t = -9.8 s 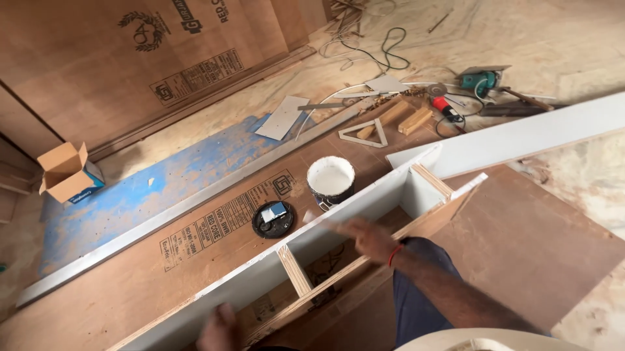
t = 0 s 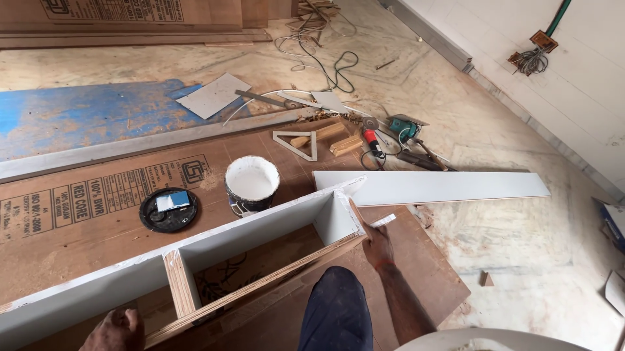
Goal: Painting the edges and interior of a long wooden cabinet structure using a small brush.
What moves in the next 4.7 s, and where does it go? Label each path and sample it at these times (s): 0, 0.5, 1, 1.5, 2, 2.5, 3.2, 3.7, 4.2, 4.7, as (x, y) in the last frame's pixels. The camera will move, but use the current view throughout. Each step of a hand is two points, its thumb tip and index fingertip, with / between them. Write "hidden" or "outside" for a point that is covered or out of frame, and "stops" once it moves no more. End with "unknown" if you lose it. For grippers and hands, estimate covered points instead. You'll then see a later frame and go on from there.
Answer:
thin wooden applicator stick with white tip: (359, 217) (371, 238) (352, 203) (374, 245) (372, 248) (363, 254) (390, 275) (393, 273) (393, 269) (384, 260)
right hand: (367, 239)/(363, 221) (378, 268)/(377, 246) (365, 225)/(361, 208) (388, 279)/(383, 257) (387, 274)/(381, 254) (369, 279)/(365, 260) (391, 315)/(393, 292) (394, 314)/(397, 292) (394, 307)/(397, 285) (386, 299)/(389, 278)

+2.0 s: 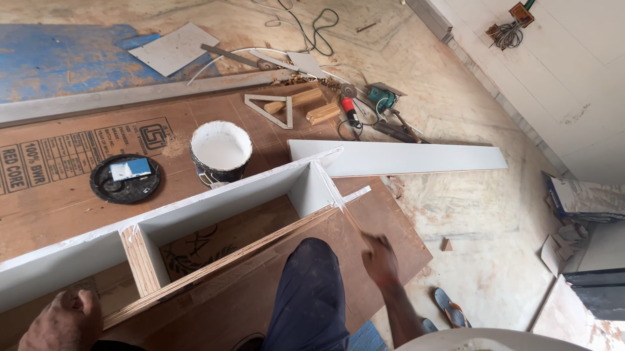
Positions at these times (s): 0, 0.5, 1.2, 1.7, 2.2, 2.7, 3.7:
thin wooden applicator stick with white tip: (353, 224) (343, 229) (369, 250) (372, 248) (372, 244) (364, 236) (213, 160)
left hand: (83, 292)/(77, 301) (81, 295)/(68, 298) (327, 221)/(310, 190) (321, 219)/(317, 192) (312, 244)/(323, 218) (288, 256)/(295, 227) (59, 297)/(40, 313)
right hand: (367, 250)/(362, 230) (348, 254)/(346, 236) (369, 289)/(372, 267) (371, 287)/(374, 266) (371, 281)/(375, 260) (364, 274)/(368, 253) (229, 163)/(224, 160)

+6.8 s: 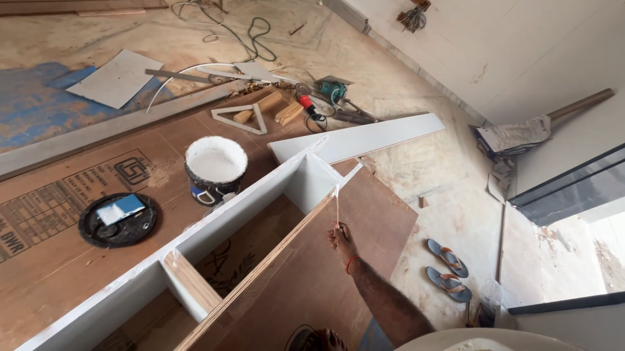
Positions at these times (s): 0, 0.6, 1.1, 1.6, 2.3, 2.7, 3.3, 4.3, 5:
thin wooden applicator stick with white tip: (338, 207) (320, 233) (307, 259) (297, 256) (333, 224) (344, 215) (344, 213) stops
right hand: (336, 226)/(332, 223) (317, 255)/(317, 254) (314, 284)/(316, 280) (306, 280)/(296, 277) (340, 249)/(338, 236) (345, 237)/(349, 225) (363, 226)/(357, 215) (365, 221)/(360, 211) (360, 226)/(354, 215)

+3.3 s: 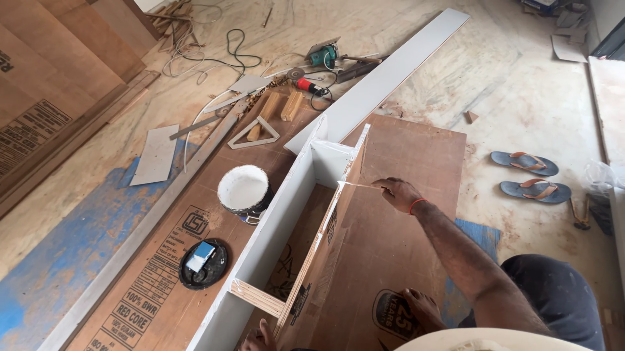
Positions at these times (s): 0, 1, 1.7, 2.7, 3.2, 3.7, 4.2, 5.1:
thin wooden applicator stick with white tip: (361, 185) (364, 178) (365, 178) (342, 217) (346, 193) (340, 226) (344, 226) (327, 240)
right hand: (386, 189)/(375, 180) (387, 182)/(378, 174) (386, 188)/(375, 181) (368, 222)/(357, 215) (364, 209)/(353, 199) (369, 232)/(353, 226) (364, 238)/(356, 229) (350, 254)/(342, 243)

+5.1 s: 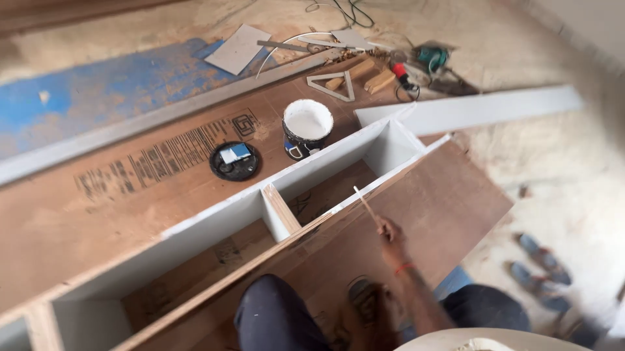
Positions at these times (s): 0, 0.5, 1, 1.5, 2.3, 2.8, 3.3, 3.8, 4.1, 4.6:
thin wooden applicator stick with white tip: (367, 207) (356, 205) (324, 247) (349, 225) (344, 222) (324, 223) (318, 241) (321, 250) (314, 253) (332, 240)
right hand: (380, 230)/(378, 218) (355, 235)/(359, 219) (338, 270)/(336, 251) (371, 246)/(364, 232) (359, 241)/(358, 229) (346, 248)/(341, 230) (334, 267)/(328, 252) (342, 276)/(334, 255) (336, 278)/(328, 258) (340, 266)/(339, 251)

